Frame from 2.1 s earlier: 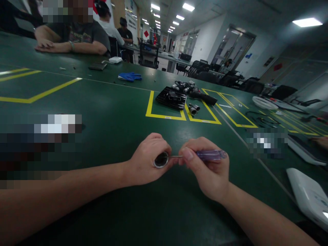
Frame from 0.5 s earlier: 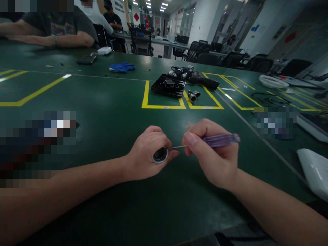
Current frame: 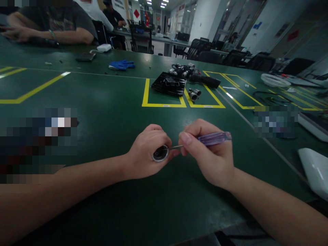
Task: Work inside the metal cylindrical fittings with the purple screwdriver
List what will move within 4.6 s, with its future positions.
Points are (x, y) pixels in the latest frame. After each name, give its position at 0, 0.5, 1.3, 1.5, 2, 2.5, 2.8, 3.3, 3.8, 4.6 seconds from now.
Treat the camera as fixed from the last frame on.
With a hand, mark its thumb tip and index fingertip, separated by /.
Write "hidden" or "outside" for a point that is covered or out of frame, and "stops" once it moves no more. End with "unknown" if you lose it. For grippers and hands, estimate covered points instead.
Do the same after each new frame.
purple-handled screwdriver: (202, 141) (208, 141) (201, 138) (198, 134) (204, 145) (209, 145) (209, 144) (211, 140) (215, 141) (204, 174)
right hand: (181, 138)/(188, 152) (189, 133)/(197, 150) (181, 132)/(186, 145) (182, 128)/(188, 142) (187, 142)/(191, 153) (185, 141)/(192, 155) (186, 138)/(193, 152) (191, 136)/(198, 151) (197, 135)/(202, 150) (175, 174)/(180, 180)

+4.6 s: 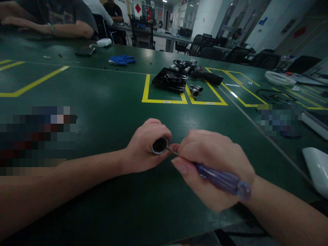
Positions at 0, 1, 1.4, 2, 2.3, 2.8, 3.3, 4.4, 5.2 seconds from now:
metal cylindrical fitting: (160, 145) (156, 143) (157, 143) (158, 148) (159, 149) (157, 149) (156, 148) (156, 143) (153, 138)
purple-handled screwdriver: (206, 171) hidden hidden hidden hidden hidden (217, 118) (201, 123) (195, 117)
left hand: (179, 150)/(168, 147) (184, 149)/(168, 147) (185, 148)/(170, 149) (184, 152)/(168, 157) (185, 152)/(168, 156) (183, 153)/(169, 157) (174, 145)/(166, 148) (170, 141)/(164, 143) (169, 135)/(160, 139)
right hand: (175, 170)/(180, 177) (206, 99)/(212, 128) unknown

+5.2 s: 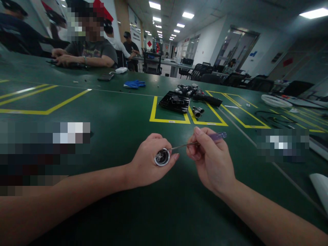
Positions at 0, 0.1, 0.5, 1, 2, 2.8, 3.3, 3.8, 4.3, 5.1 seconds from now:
metal cylindrical fitting: (162, 157) (162, 157) (161, 155) (165, 164) (165, 165) (163, 156) (166, 157) (169, 161) (167, 155) (166, 152)
purple-handled screwdriver: (199, 141) (199, 141) (201, 145) (199, 132) (180, 120) (214, 145) (203, 165) (199, 155) (208, 148) (194, 136)
left hand: (176, 154)/(169, 158) (176, 155)/(169, 158) (176, 153)/(168, 156) (185, 167)/(174, 166) (186, 169)/(172, 176) (177, 153)/(169, 157) (173, 156)/(169, 156) (176, 156)/(171, 157) (176, 153)/(170, 155) (172, 148)/(169, 153)
right hand: (193, 128)/(195, 141) (194, 128)/(194, 141) (193, 135)/(191, 146) (165, 134)/(180, 150) (144, 133)/(168, 155) (201, 139)/(202, 153) (183, 163)/(186, 171) (179, 156)/(185, 162) (191, 145)/(194, 152) (171, 137)/(180, 148)

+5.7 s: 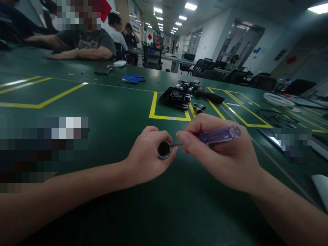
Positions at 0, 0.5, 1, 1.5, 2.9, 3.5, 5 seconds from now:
purple-handled screwdriver: (206, 138) (209, 138) (217, 140) (210, 158) (211, 147) (211, 151) (210, 159)
left hand: (174, 148)/(169, 150) (174, 147)/(168, 149) (174, 148)/(167, 150) (176, 150)/(169, 153) (176, 150)/(170, 153) (176, 151)/(170, 153) (178, 153)/(172, 144)
right hand: (178, 139)/(186, 149) (186, 141)/(193, 148) (194, 143)/(200, 149) (187, 162)/(191, 167) (189, 147)/(193, 156) (190, 152)/(194, 159) (200, 158)/(198, 157)

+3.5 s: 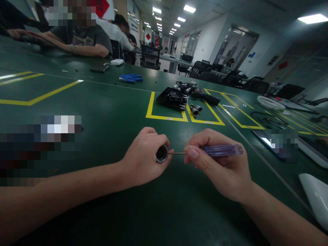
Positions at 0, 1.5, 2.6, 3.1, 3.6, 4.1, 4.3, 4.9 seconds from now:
purple-handled screwdriver: (206, 151) (205, 159) (202, 161) (197, 174) (196, 154) (201, 167) stops
left hand: (172, 151)/(166, 154) (174, 153)/(168, 145) (175, 157)/(166, 150) (175, 158)/(167, 155) stops
right hand: (186, 152)/(189, 159) (195, 158)/(193, 157) (189, 160)/(195, 160) (187, 172)/(186, 179) (191, 155)/(193, 154) (189, 166)/(192, 173) stops

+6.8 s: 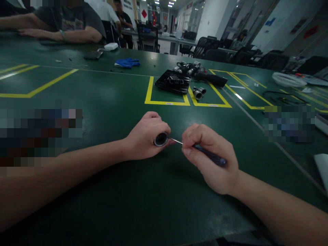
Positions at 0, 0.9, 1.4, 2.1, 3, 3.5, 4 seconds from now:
purple-handled screwdriver: (199, 150) (196, 153) (199, 152) (196, 150) (197, 153) (199, 152) (196, 156)
right hand: (187, 148)/(189, 155) (185, 151)/(187, 160) (189, 152)/(191, 160) (186, 149)/(188, 158) (186, 152)/(189, 161) (190, 153)/(192, 163) (185, 155)/(187, 165)

